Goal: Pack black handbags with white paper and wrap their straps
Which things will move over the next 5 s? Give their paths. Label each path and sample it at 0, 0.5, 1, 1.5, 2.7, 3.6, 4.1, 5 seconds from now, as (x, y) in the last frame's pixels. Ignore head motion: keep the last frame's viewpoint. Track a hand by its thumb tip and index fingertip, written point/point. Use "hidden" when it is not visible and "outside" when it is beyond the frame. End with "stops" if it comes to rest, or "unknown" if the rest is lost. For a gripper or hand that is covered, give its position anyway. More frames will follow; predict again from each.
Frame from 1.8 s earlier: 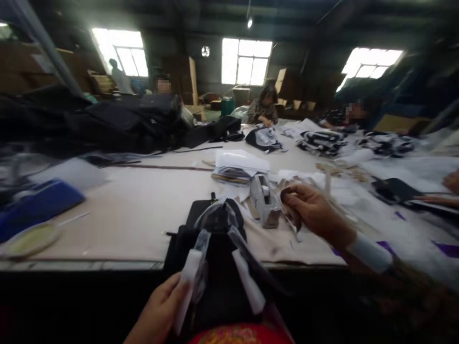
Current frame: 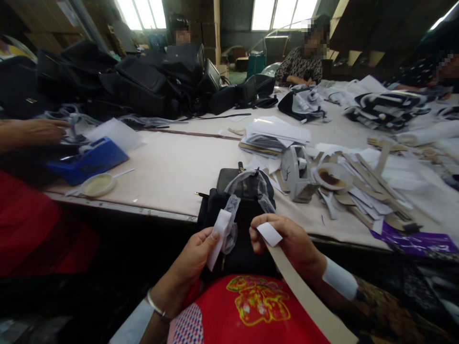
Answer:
black backpack with plastic-wrapped straps: (239, 222) (241, 220) (241, 215) (236, 214) (232, 213) (233, 211) (230, 207) (231, 211)
long white and tan paper strip: (298, 285) (270, 282) (254, 264) (247, 262) (234, 263) (242, 263) (238, 263) (236, 256)
left hand: (221, 232)/(224, 240) (222, 232)/(226, 240) (221, 230)/(224, 235) (223, 238)/(227, 224) (224, 247)/(221, 242) (224, 248)/(221, 255) (223, 246)/(225, 241) (221, 243)/(227, 241)
right hand: (264, 223)/(254, 227) (243, 251)/(240, 247) (232, 241)/(238, 248) (227, 247)/(223, 247) (220, 242)/(216, 238) (231, 244)/(246, 252) (217, 243)/(220, 239) (234, 260)/(229, 260)

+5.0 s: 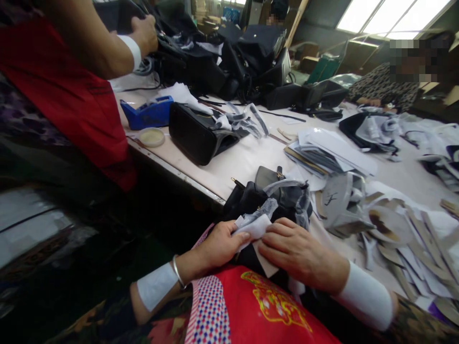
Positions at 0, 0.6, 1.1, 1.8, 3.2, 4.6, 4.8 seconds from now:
black backpack with plastic-wrapped straps: (271, 210) (269, 207) (268, 208) (266, 206) (263, 213) stops
long white and tan paper strip: (263, 254) (239, 227) (242, 232) stops
left hand: (250, 235)/(253, 235) (251, 239)/(253, 233) (252, 241)/(252, 238) (252, 247)/(252, 237) (253, 235)/(260, 233) stops
right hand: (265, 257)/(257, 254) (245, 226)/(245, 232) (242, 224)/(240, 229) (237, 223)/(239, 231) (241, 223)/(239, 227) (243, 224)/(241, 226) (241, 224)/(244, 227)

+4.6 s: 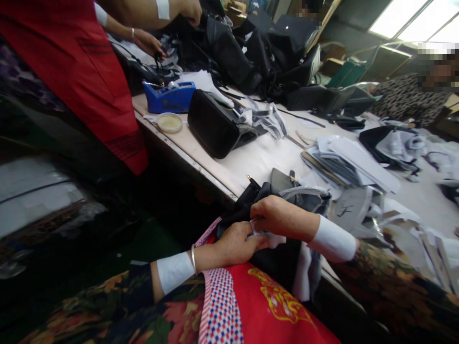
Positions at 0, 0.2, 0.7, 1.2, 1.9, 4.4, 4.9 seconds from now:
black backpack with plastic-wrapped straps: (280, 215) (279, 215) (280, 215) (280, 215) (279, 212) hidden (295, 228)
long white and tan paper strip: (258, 231) (258, 232) (257, 232) (257, 234) hidden hidden (271, 232)
left hand: (268, 240)/(273, 238) (267, 237)/(272, 239) (267, 236)/(270, 241) (266, 236)/(272, 240) (265, 242)/(265, 242) unknown
right hand: (258, 223)/(255, 225) (256, 223)/(258, 226) (260, 227)/(262, 230) (257, 226)/(262, 230) (257, 232)/(261, 235) unknown

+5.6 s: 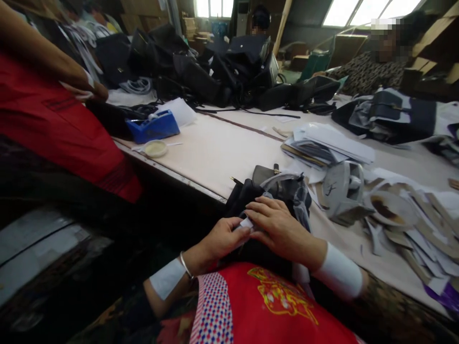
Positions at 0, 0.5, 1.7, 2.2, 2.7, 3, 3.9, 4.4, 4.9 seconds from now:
black backpack with plastic-wrapped straps: (269, 215) (259, 207) (255, 203) (260, 204) (265, 216) (273, 214) (266, 214) (259, 209) (260, 208)
long white and tan paper strip: (245, 225) (238, 226) (237, 226) (236, 225) (243, 221) (247, 221) (247, 224) stops
small piece of clear tape: hidden hidden hidden hidden hidden (360, 197) (279, 233) (248, 229) (248, 229)
left hand: (252, 228)/(251, 234) (244, 230)/(248, 232) (245, 229)/(249, 230) (244, 226)/(248, 227) (251, 225)/(252, 225) (256, 225)/(255, 223) (251, 228)/(252, 225) (245, 232)/(248, 229) (244, 233)/(247, 230)
right hand: (253, 234)/(244, 217) (242, 229)/(236, 220) (242, 230)/(235, 225) (244, 233)/(239, 228) (390, 190)/(383, 188) (369, 189)/(366, 198) (286, 234)/(282, 238) (248, 227)/(255, 245) (247, 228)/(256, 244)

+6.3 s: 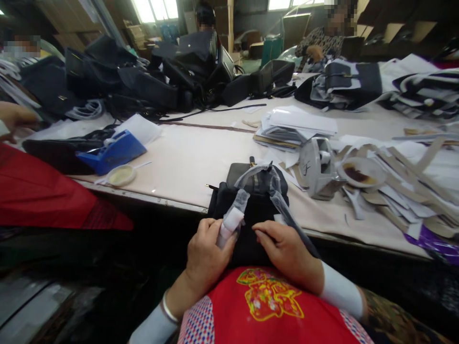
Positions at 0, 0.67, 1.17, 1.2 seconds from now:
black backpack with plastic-wrapped straps: (250, 212) (257, 214) (274, 215) (279, 215)
left hand: (232, 233)/(228, 222) (270, 233)/(272, 228) (339, 276)/(337, 271) (349, 279)/(344, 270)
right hand: (260, 233)/(252, 232) (325, 256)/(320, 245) (359, 271)/(345, 284) (370, 277)/(352, 290)

